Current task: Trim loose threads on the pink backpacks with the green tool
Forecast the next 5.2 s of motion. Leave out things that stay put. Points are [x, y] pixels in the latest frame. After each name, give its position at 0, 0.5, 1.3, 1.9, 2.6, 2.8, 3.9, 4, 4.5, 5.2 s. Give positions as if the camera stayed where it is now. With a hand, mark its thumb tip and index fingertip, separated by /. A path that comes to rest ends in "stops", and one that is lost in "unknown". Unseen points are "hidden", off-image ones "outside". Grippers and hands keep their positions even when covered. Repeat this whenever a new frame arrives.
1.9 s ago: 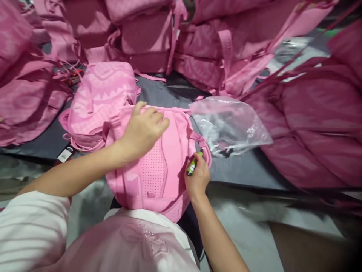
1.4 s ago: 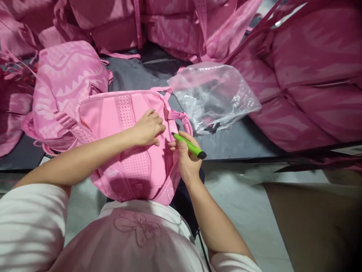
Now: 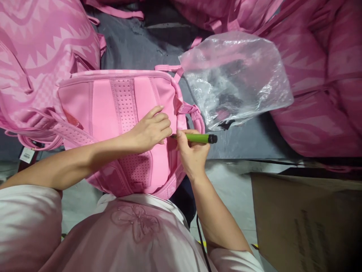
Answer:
green thread trimming tool: [197, 138] [199, 139] [211, 223] [166, 176] [171, 157] [165, 145] [158, 156] [160, 156] [154, 155] [141, 168]
pink backpack: [124, 132] [127, 140] [176, 227] [159, 189] [159, 172] [154, 171] [152, 166] [153, 165] [150, 165] [155, 174]
left hand: [169, 137]/[165, 133] [168, 138]/[166, 135] [167, 185]/[164, 179] [141, 136]/[150, 100] [143, 135]/[160, 102] [144, 134]/[157, 101] [144, 133]/[156, 104] [144, 133]/[157, 104] [147, 134]/[158, 103] [123, 150]/[137, 102]
right hand: [179, 129]/[177, 134] [179, 131]/[179, 136] [193, 196]/[176, 191] [157, 169]/[143, 167] [155, 156]/[156, 146] [146, 154]/[146, 145] [147, 153]/[145, 148] [146, 153]/[145, 148] [143, 152]/[143, 148] [129, 165]/[127, 161]

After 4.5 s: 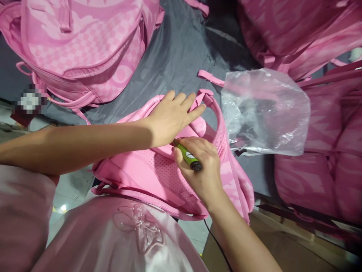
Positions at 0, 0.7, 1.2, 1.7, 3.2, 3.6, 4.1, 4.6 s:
green thread trimming tool: [188, 156] [175, 164] [174, 156] [167, 150] [261, 161] [243, 155] [288, 236] [214, 204]
pink backpack: [173, 162] [178, 173] [179, 173] [179, 169] [165, 167] [170, 168] [191, 193] [183, 199]
small black and pink label: hidden hidden hidden hidden hidden hidden [271, 180] [184, 175]
left hand: [182, 132]/[207, 107] [149, 138]/[189, 96] [147, 128]/[188, 97] [146, 129]/[188, 96] [149, 122]/[182, 98] [153, 124]/[183, 99] [218, 151]/[221, 123] [175, 172]/[184, 165]
right hand: [177, 149]/[176, 144] [162, 157]/[160, 151] [163, 151]/[162, 143] [157, 145]/[156, 138] [258, 156]/[255, 151] [245, 154]/[237, 150] [283, 205]/[280, 191] [221, 181]/[201, 176]

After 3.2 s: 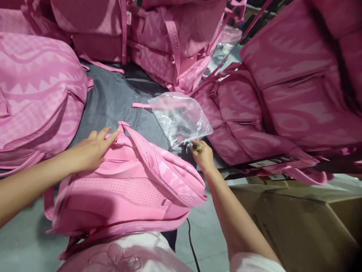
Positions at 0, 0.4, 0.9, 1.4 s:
green thread trimming tool: [196, 147] [188, 148] [203, 191] [150, 194]
pink backpack: [127, 185] [133, 184] [133, 194] [128, 202]
small black and pink label: hidden hidden [180, 159] [125, 182]
left hand: [103, 154]/[120, 129] [106, 154]/[121, 129] [137, 156]/[136, 138] [119, 183]/[118, 175]
right hand: [192, 145]/[190, 142] [188, 147]/[184, 146] [195, 172]/[185, 164] [148, 175]/[137, 177]

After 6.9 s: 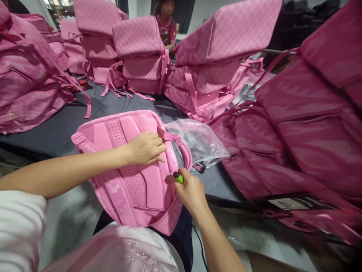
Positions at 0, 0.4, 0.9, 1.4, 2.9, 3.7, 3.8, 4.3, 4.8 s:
green thread trimming tool: [179, 178] [170, 173] [170, 173] [183, 170] [174, 159] [166, 178] [171, 185] [149, 188] [150, 183]
pink backpack: [131, 170] [128, 169] [130, 167] [128, 162] [127, 157] [128, 161] [131, 153] [146, 190] [149, 183]
left hand: [166, 162]/[159, 151] [148, 156]/[140, 146] [155, 155]/[148, 145] [155, 162]/[152, 152] [156, 160]/[155, 158] [148, 158]/[141, 151] [151, 166]/[140, 159] [135, 162]/[138, 147] [139, 165]/[145, 138]
right hand: [170, 176]/[174, 178] [164, 173]/[167, 174] [166, 173]/[169, 174] [175, 159]/[174, 159] [159, 153]/[163, 157] [156, 165]/[159, 153] [157, 171]/[159, 157] [142, 171]/[133, 165] [139, 177]/[137, 168]

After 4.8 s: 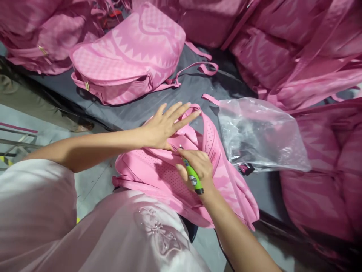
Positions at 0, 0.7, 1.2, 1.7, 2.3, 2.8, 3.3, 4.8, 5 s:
green thread trimming tool: [192, 175] [196, 165] [194, 153] [192, 158] [186, 156] [185, 157] [182, 155] [171, 150] [171, 150]
pink backpack: [184, 170] [178, 162] [181, 165] [179, 161] [176, 160] [177, 160] [178, 158] [187, 165] [189, 166]
left hand: [174, 144]/[196, 113] [175, 138]/[199, 115] [175, 135]/[195, 114] [176, 137]/[196, 115] [181, 141]/[208, 115] [177, 136]/[202, 117] [183, 140]/[205, 117] [155, 139]/[186, 112] [155, 138]/[185, 110]
right hand: [178, 162]/[176, 151] [180, 159]/[179, 150] [183, 153]/[181, 145] [183, 155]/[178, 148] [179, 153]/[177, 148] [176, 152]/[176, 147] [175, 151]/[175, 147] [164, 147]/[163, 141] [163, 147]/[162, 141]

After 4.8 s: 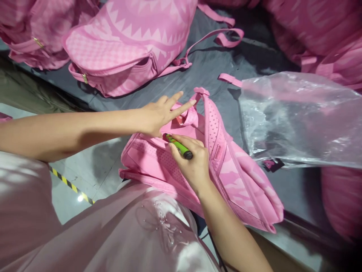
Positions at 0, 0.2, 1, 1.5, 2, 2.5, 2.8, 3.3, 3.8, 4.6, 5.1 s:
green thread trimming tool: [178, 147] [178, 146] [173, 145] [178, 147] [178, 147] [179, 148] [172, 144] [177, 147] [181, 149] [177, 143] [290, 166]
pink backpack: [198, 162] [199, 164] [197, 161] [191, 159] [191, 159] [189, 158] [188, 157] [190, 157] [189, 162] [193, 165] [194, 168]
left hand: [160, 133]/[197, 99] [160, 132]/[196, 98] [157, 129]/[193, 102] [158, 130]/[195, 101] [159, 131]/[194, 102] [159, 130]/[194, 102] [158, 128]/[193, 103] [157, 126]/[193, 102] [159, 124]/[188, 102] [160, 126]/[189, 102] [162, 126]/[188, 103]
right hand: [170, 143]/[169, 137] [169, 143]/[168, 136] [166, 142]/[166, 136] [168, 143]/[173, 140] [170, 145]/[166, 139] [172, 147]/[164, 139] [170, 146]/[163, 139] [171, 145]/[164, 138] [176, 146]/[169, 140] [170, 144]/[166, 138] [277, 162]/[284, 161]

